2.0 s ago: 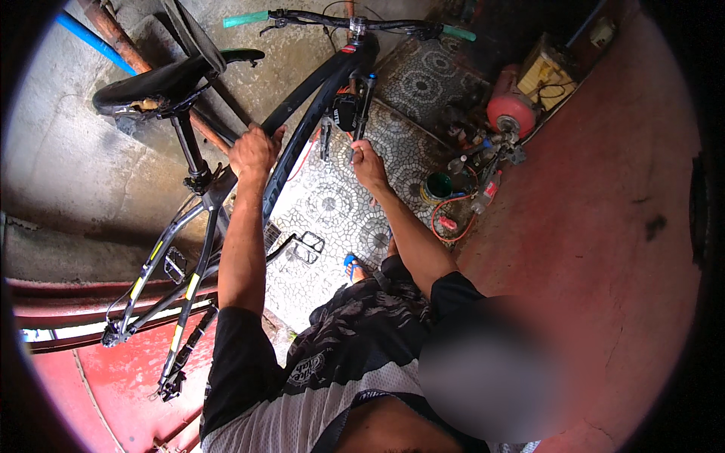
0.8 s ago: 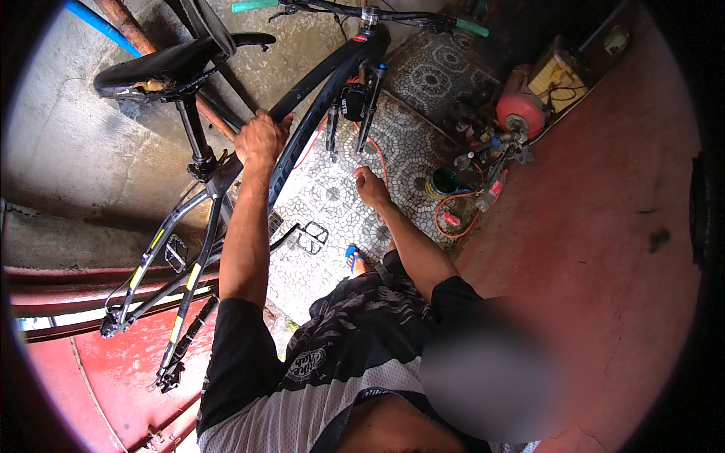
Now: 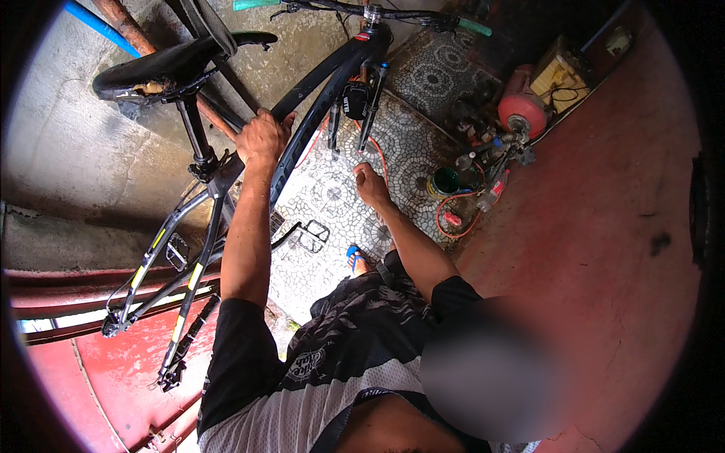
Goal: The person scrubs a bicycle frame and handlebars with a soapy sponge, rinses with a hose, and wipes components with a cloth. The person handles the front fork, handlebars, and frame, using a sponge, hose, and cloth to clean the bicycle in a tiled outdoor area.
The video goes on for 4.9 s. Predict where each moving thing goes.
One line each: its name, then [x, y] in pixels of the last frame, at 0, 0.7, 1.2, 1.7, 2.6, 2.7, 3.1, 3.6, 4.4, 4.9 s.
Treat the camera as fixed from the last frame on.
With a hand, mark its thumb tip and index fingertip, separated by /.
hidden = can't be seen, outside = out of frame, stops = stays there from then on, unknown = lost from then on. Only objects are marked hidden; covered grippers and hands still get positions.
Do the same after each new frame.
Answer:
black bicycle frame: [278, 111] [279, 110] [280, 111] [281, 111] [329, 66] [329, 66] [372, 29] [273, 135] [253, 162] [263, 143]
orange hose: [382, 162] [378, 151] [386, 165] [393, 156] [411, 61] [462, 81] [501, 75] [416, 32] [406, 98] [414, 104]
left hand: [294, 115]/[264, 124] [296, 114]/[265, 124] [294, 118]/[264, 125] [290, 123]/[262, 126] [401, 68]/[416, 83] [426, 49]/[442, 68] [461, 36]/[466, 40] [352, 67]/[340, 70] [259, 62]/[250, 69] [259, 54]/[247, 64]
right hand: [357, 174]/[357, 170] [384, 164]/[384, 161] [398, 143]/[397, 141] [403, 132]/[401, 127] [444, 77]/[437, 75] [463, 64]/[457, 62] [507, 56]/[500, 56] [430, 54]/[421, 50] [358, 68]/[352, 65] [374, 65]/[373, 64]

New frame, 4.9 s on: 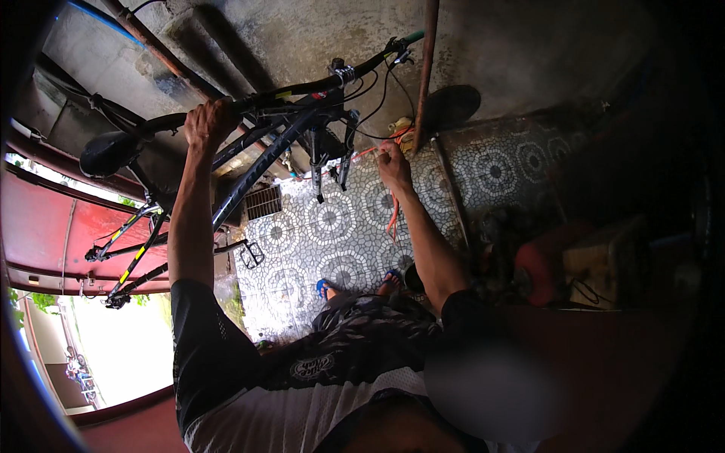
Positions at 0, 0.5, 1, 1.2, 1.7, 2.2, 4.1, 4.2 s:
orange hose: [394, 213] [385, 210] [391, 188] [392, 188] [393, 189] [389, 179] [393, 187] [392, 187]
right hand: [380, 151]/[385, 147] [352, 158]/[351, 153] [355, 187]/[356, 182] [356, 191]/[356, 186] [359, 198]/[361, 192] [372, 197]/[375, 192] [376, 114]/[374, 107] [376, 113]/[375, 107]

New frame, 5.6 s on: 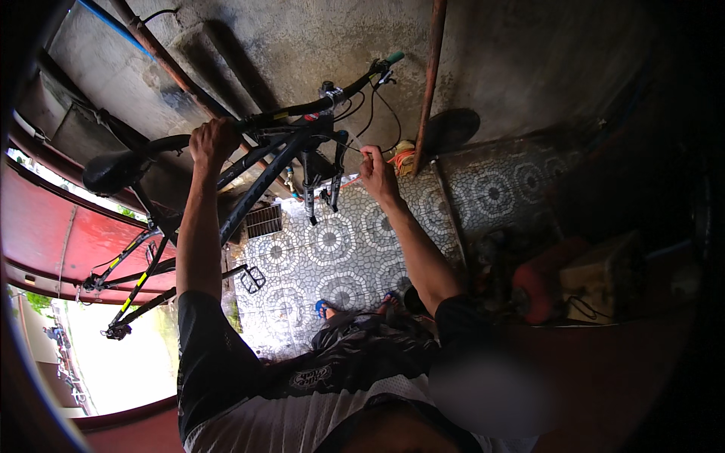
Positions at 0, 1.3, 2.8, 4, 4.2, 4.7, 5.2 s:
black bicycle frame: [252, 190] [252, 186] [243, 191] [256, 188] [255, 190] [252, 191] [212, 212]
orange hose: [397, 162] [391, 208] [408, 218] [446, 204] [446, 205] [423, 211] [303, 252]
left hand: [232, 132]/[227, 133] [241, 134]/[230, 133] [246, 144]/[243, 145] [251, 158]/[249, 160] [249, 159]/[248, 160] [262, 161]/[254, 159] [211, 184]/[199, 176]
right hand: [364, 162]/[366, 150] [365, 136]/[367, 125] [361, 99]/[364, 101] [452, 100]/[451, 100] [442, 111]/[440, 112] [381, 142]/[374, 141] [266, 206]/[256, 195]

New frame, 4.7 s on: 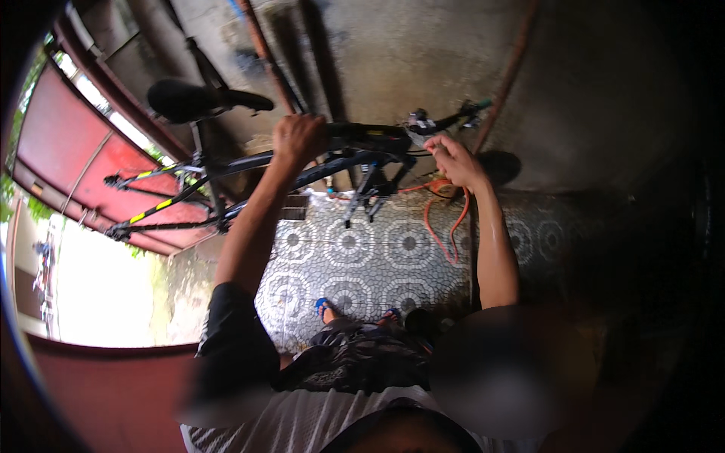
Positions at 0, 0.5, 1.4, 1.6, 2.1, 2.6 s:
black bicycle frame: [297, 168] [253, 174] stops
orange hose: [455, 224] [338, 228] [297, 246] [303, 248] [327, 236] [321, 236]
left hand: [322, 137]/[315, 133] [269, 141]/[260, 130] [291, 251]/[292, 258] [296, 252]/[296, 260] [294, 240]/[297, 249] [197, 204]/[181, 186]
right hand: [434, 151]/[427, 149] [315, 176]/[309, 164] [299, 226]/[304, 233] [308, 219]/[318, 237] [309, 251]/[316, 243] [314, 258]/[322, 257]

